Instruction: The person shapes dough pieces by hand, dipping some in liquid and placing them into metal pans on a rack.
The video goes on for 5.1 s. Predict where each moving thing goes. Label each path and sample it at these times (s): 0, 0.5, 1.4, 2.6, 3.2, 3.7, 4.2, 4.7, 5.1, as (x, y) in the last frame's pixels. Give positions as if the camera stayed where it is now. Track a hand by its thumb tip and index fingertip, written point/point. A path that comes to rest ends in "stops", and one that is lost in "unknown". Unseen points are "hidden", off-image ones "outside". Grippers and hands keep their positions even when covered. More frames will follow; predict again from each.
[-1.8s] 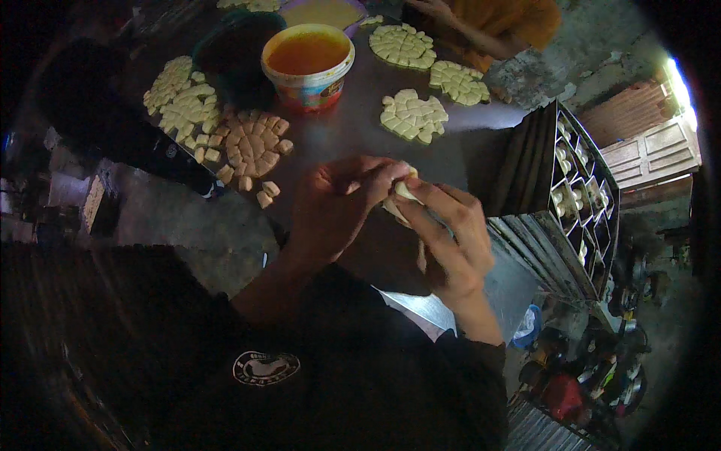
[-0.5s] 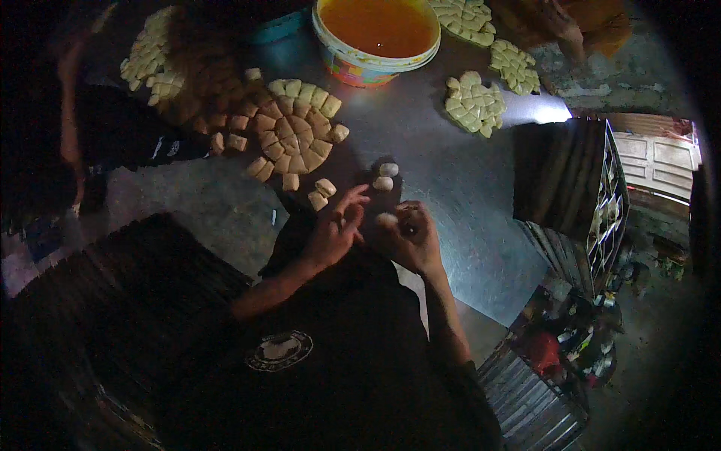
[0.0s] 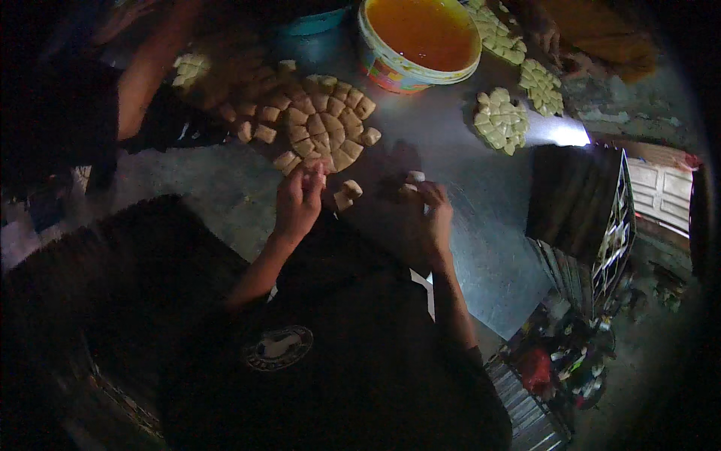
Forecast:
dough piece with orange filling: (353, 188) (407, 211) (391, 187) (398, 84) (545, 280) (549, 334) (532, 321) (459, 256) (433, 178)
left hand: (321, 170)/(329, 167) (377, 219)/(377, 202) (407, 223)/(433, 155) (345, 80)/(382, 73) (530, 284)/(547, 255) (555, 314)/(559, 304) (539, 310)/(542, 295) (460, 255)/(457, 242) (406, 195)/(419, 162)
right hand: (412, 200)/(412, 183) (412, 217)/(412, 208) (424, 193)/(439, 123) (433, 81)/(434, 55) (537, 294)/(548, 290) (549, 335)/(556, 340) (531, 340)/(559, 330) (456, 266)/(467, 242) (439, 184)/(440, 175)

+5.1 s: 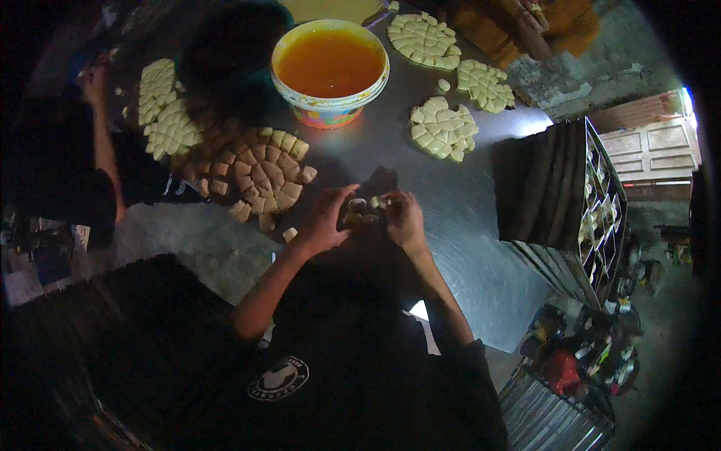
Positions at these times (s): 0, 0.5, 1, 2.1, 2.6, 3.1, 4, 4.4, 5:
pair of pale dough balls: (358, 207) (357, 209) hidden (589, 282) hidden hidden hidden hidden hidden
dough piece with orange filling: hidden hidden hidden hidden hidden hidden (503, 263) (513, 262) (281, 167)
left hand: (352, 225)/(355, 190) (344, 214)/(359, 198) (335, 201)/(328, 179) (387, 238)/(385, 224) (335, 243)/(328, 230) (277, 231)/(271, 223) (516, 312)/(519, 305) (529, 286)/(529, 268) (343, 207)/(305, 130)
right hand: (387, 208)/(386, 199) (372, 224)/(376, 190) (356, 226)/(343, 204) (606, 269)/(595, 269) (616, 253)/(613, 239) (315, 154)/(325, 143) (495, 250)/(502, 241) (512, 260)/(516, 234) (297, 180)/(324, 105)

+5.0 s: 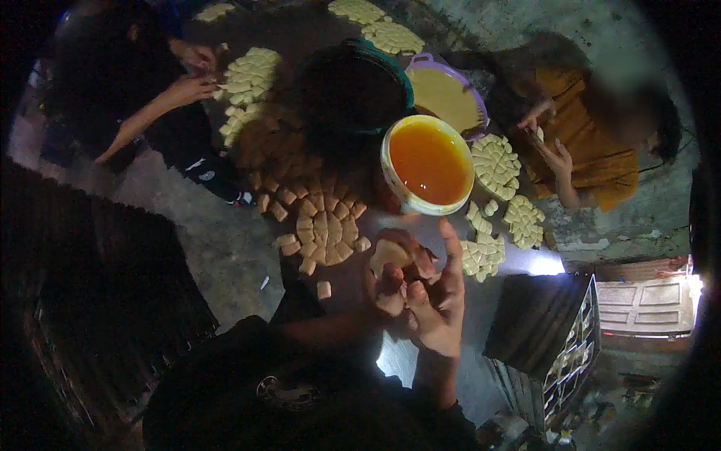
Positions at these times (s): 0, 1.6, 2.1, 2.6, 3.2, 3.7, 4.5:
dough piece with orange filling: (389, 255) (451, 307) (457, 352) (427, 334) (397, 314) hidden hidden
left hand: (423, 307)/(421, 238) (426, 313)/(438, 296) (451, 358)/(454, 342) (427, 365)/(437, 354) (395, 306)/(402, 297) (339, 271)/(342, 269) (410, 327)/(413, 315)
right hand: (411, 280)/(442, 226) (442, 340)/(464, 311) (457, 388)/(461, 385) (442, 362)/(454, 356) (384, 314)/(411, 296) (388, 268)/(394, 261) (430, 328)/(438, 318)

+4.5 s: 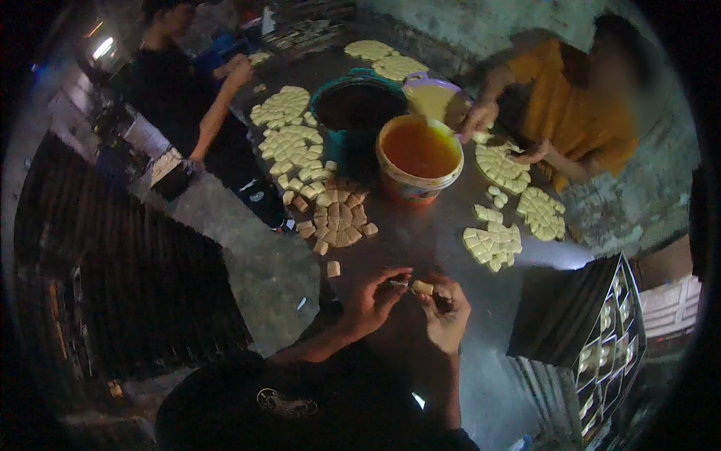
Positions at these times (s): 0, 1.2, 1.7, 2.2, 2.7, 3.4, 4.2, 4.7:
dough piece with dark filling: (422, 289) (343, 121) (331, 118) (367, 180) (476, 344) (401, 331) (394, 269) (400, 281)
left hand: (402, 287)/(406, 277) (326, 190)/(333, 188) (302, 155)/(315, 155) (346, 176)/(372, 176) (468, 329)/(485, 323) (401, 332)/(413, 323) (376, 270)/(383, 270) (327, 260)/(328, 255)
right hand: (425, 293)/(430, 279) (342, 124)/(345, 120) (342, 109)/(340, 109) (380, 207)/(391, 184) (460, 364)/(470, 354) (400, 341)/(419, 320) (396, 279)/(407, 271) (371, 278)/(372, 271)

